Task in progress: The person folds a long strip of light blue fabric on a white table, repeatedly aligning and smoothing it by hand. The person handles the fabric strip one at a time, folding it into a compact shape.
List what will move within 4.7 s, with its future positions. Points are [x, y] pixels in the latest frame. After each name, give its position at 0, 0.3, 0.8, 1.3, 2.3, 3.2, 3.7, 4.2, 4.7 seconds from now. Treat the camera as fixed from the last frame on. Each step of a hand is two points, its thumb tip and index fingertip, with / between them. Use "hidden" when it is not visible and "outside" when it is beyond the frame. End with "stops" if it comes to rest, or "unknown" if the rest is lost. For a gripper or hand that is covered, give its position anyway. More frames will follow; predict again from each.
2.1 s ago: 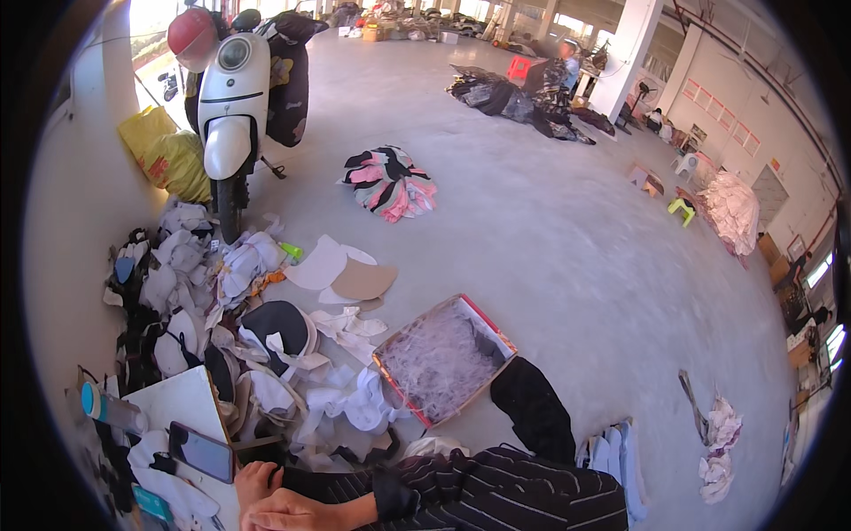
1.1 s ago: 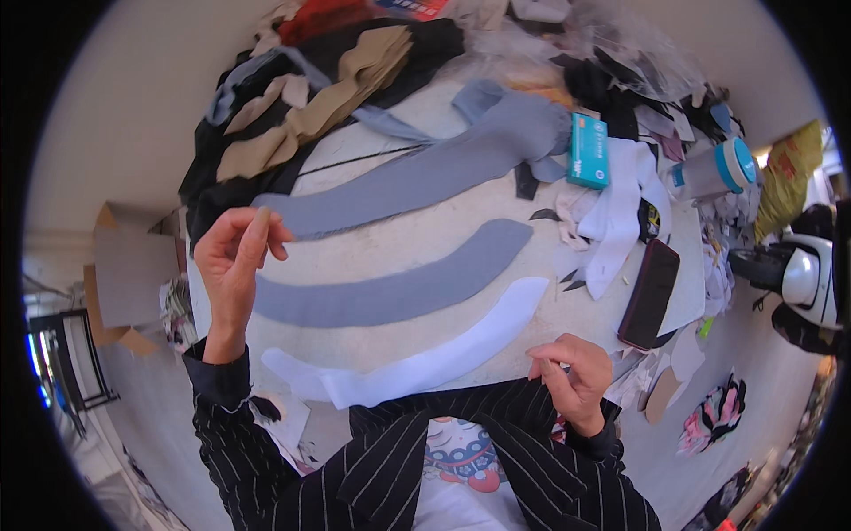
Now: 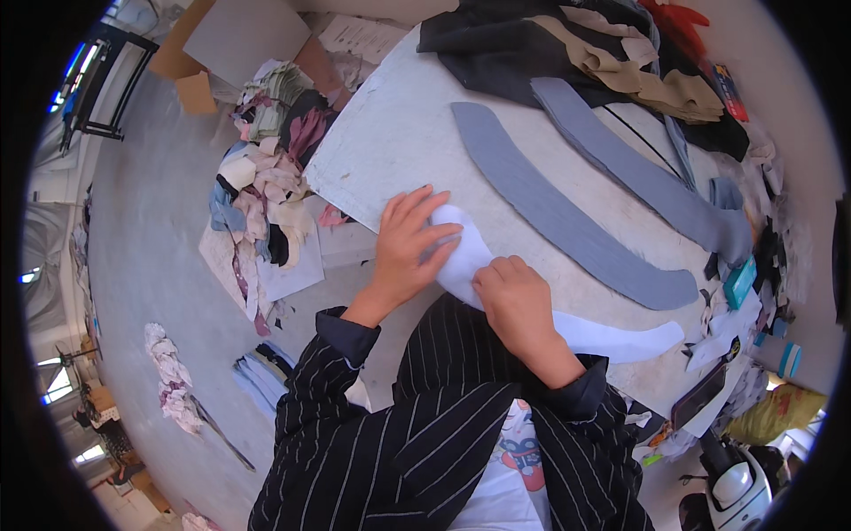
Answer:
sheer white curved fabric strip: [512, 308] [503, 301] [503, 301] [507, 310] [696, 454] [575, 325] [550, 287] [552, 228] [550, 228]
left hand: [449, 241]/[456, 228] [453, 243]/[457, 229] [452, 242]/[457, 228] [468, 258]/[464, 250] [414, 215]/[406, 209] [530, 242]/[539, 225] [454, 172]/[454, 163] [464, 125]/[456, 132] [454, 124]/[439, 124]
right hand: [476, 287]/[482, 282] [492, 280]/[497, 280] [493, 277]/[494, 273] [495, 263]/[495, 259] unknown

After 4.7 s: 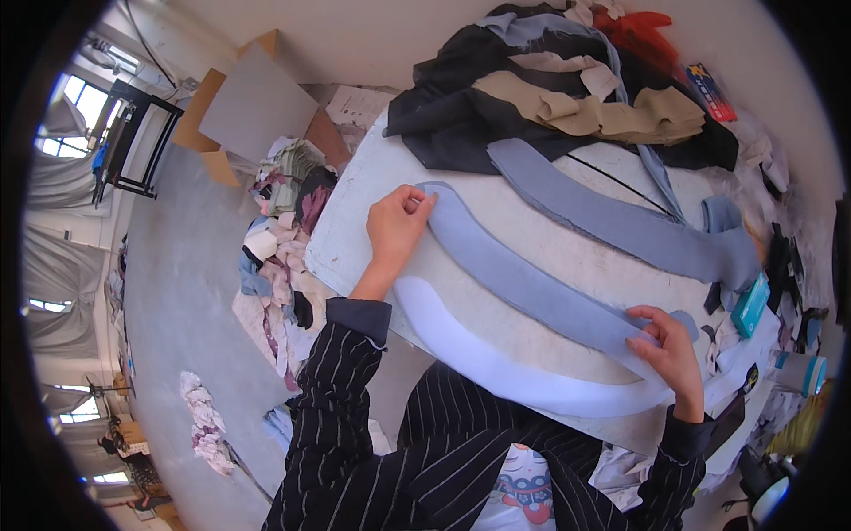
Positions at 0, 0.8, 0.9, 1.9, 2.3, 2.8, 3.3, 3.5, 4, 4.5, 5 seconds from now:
sheer white curved fabric strip: [529, 289] [538, 298] [540, 302] [560, 314] [561, 313] [529, 293] [536, 296] [536, 296] [536, 296] [536, 296] hidden
light blue curved fabric strip: [614, 223] [614, 223] [614, 223] [614, 223] [614, 223] [614, 223] [632, 231] [635, 231] [620, 230] [540, 331] [528, 299]
left hand: [431, 200]/[420, 201] [523, 273]/[538, 228] [533, 285]/[549, 242] [582, 340]/[612, 303] [583, 343]/[611, 304] [604, 356]/[634, 310] [499, 258]/[504, 246] [485, 214]/[489, 206] [535, 143]/[551, 147] [463, 224]/[464, 229] [434, 204]/[428, 213]
right hand: [631, 346]/[632, 318] [628, 338]/[637, 305] [630, 337]/[639, 305] [674, 339]/[691, 308] [701, 322]/[708, 308] [698, 304]/[694, 305] [521, 161]/[527, 153] [531, 155]/[533, 151] [570, 189]/[570, 138] [630, 403]/[643, 373] [594, 359]/[605, 334]

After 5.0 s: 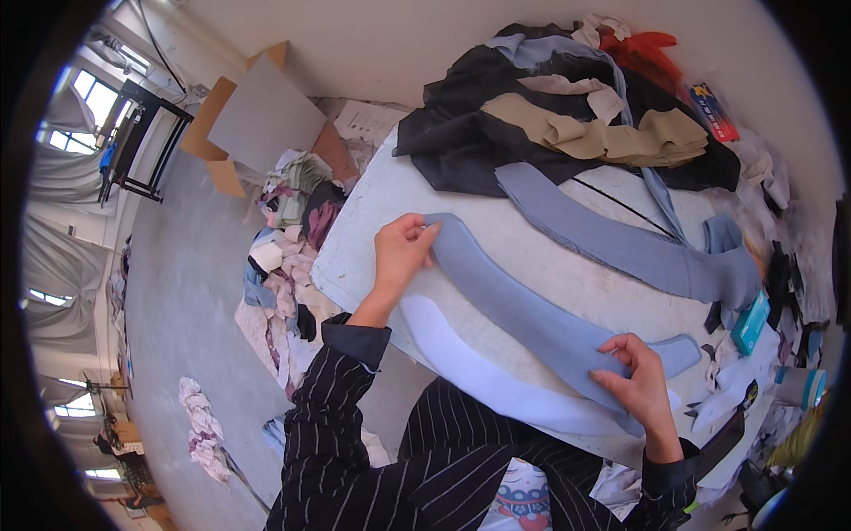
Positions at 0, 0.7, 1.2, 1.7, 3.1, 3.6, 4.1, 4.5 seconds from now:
light blue curved fabric strip: [529, 319] [532, 321] [540, 327] [544, 334] [553, 337] [548, 337] [541, 319] [541, 319]
sheer white curved fabric strip: [505, 394] [505, 394] [505, 394] [505, 394] [505, 394] [505, 394] [505, 394] [498, 376]
left hand: [438, 224]/[432, 233] [471, 250]/[478, 216] [521, 302]/[536, 259] [530, 312]/[548, 269] [613, 381]/[641, 336] [609, 382]/[641, 345] [579, 326]/[604, 286] [412, 308]/[422, 292]
right hand: [594, 378]/[605, 354] [599, 361]/[607, 335] [599, 355]/[609, 329] [615, 355]/[627, 328] [678, 367]/[694, 335] [692, 344]/[698, 334] [594, 392]/[599, 388] [463, 355]/[466, 349]

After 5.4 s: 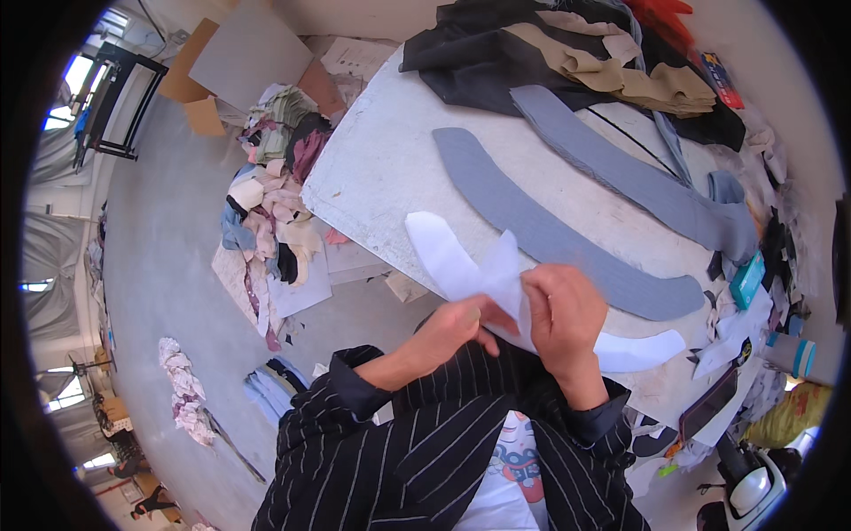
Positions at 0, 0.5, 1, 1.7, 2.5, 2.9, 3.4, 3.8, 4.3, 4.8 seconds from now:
sheer white curved fabric strip: [521, 305] [528, 302] [533, 255] [541, 249] [547, 260] [547, 262] [559, 268] stops
left hand: [479, 298]/[505, 305] [474, 225]/[478, 218] [449, 158]/[445, 162] [449, 143]/[439, 128] [550, 232]/[563, 187] [550, 237]/[570, 189] [580, 295]/[610, 252] [605, 314]/[638, 272] [599, 326]/[633, 287] [599, 324]/[632, 286]
right hand: [526, 283]/[531, 273] [609, 347]/[621, 283] [622, 316]/[632, 278] [614, 289]/[626, 253] [620, 289]/[634, 249] [626, 292]/[644, 253] [659, 304]/[675, 267] [655, 299]/[674, 263] [678, 306]/[697, 279] [691, 278]/[684, 280]

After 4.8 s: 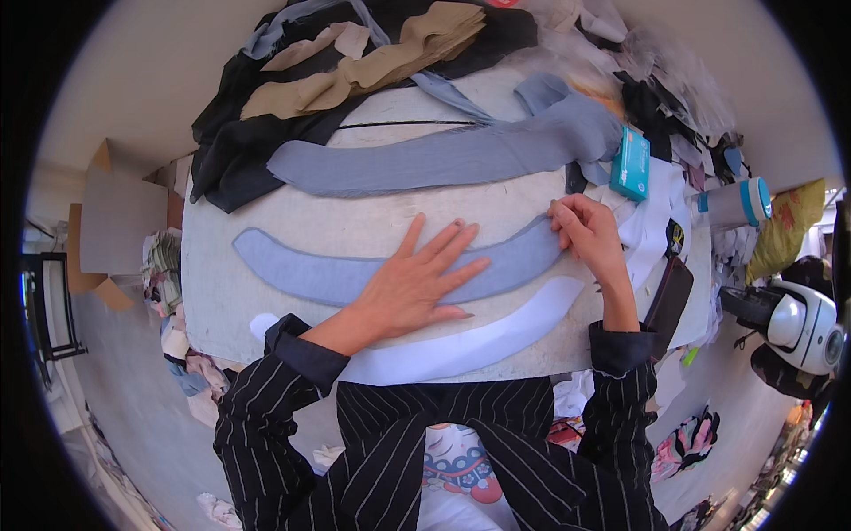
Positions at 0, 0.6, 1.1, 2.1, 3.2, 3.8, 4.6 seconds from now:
sheer white curved fabric strip: [406, 283] [379, 274] [397, 271] stops
light blue curved fabric strip: [439, 159] [439, 159] [465, 158] [441, 153] [455, 150] [385, 306] [394, 281]
left hand: [466, 319]/[483, 261] [476, 321]/[485, 259] [296, 246]/[302, 228] [305, 174]/[316, 159] [279, 179]/[287, 172] [257, 267]/[260, 267] [257, 242]/[255, 243]
right hand: [550, 210]/[547, 215] [368, 169]/[370, 160] [320, 148]/[323, 143] [304, 177]/[288, 167] [577, 151]/[587, 134] [468, 340]/[476, 320] [450, 305]/[458, 280]

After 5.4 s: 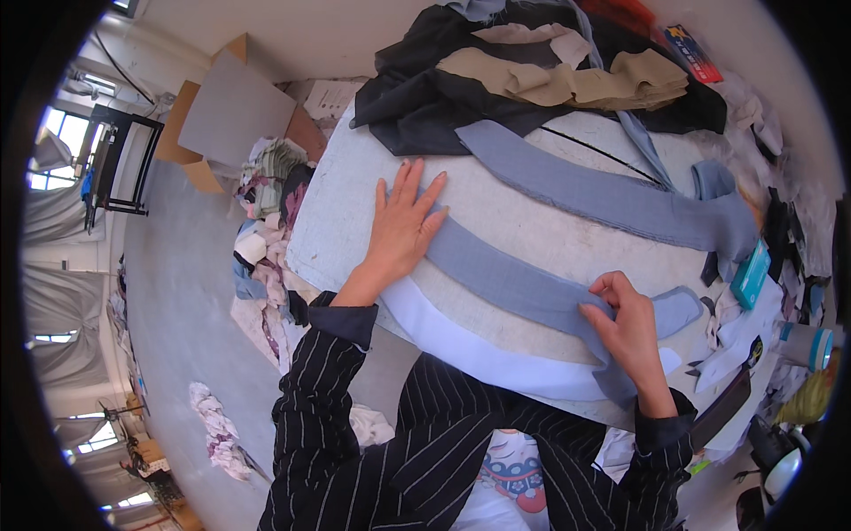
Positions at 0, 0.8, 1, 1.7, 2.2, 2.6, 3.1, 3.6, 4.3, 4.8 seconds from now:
light blue curved fabric strip: [516, 287] [534, 295] [534, 296] [551, 303] [546, 297] [547, 301] [537, 300] [625, 312] [669, 299] [669, 299]
left hand: [443, 214]/[442, 177] [506, 263]/[513, 218] [507, 266]/[513, 218] [561, 328]/[584, 270] [577, 339]/[608, 281] [595, 364]/[631, 310] [587, 362]/[621, 310] [575, 326]/[600, 283] [560, 297]/[597, 256] [564, 305]/[598, 258]
right hand: [586, 311]/[599, 292] [587, 314]/[601, 291] [610, 322]/[623, 296] [648, 331]/[660, 306] [648, 311]/[662, 289] [676, 319]/[691, 295] [684, 305]/[698, 287] [658, 372]/[661, 369] [642, 366]/[643, 364] [639, 365]/[647, 361]

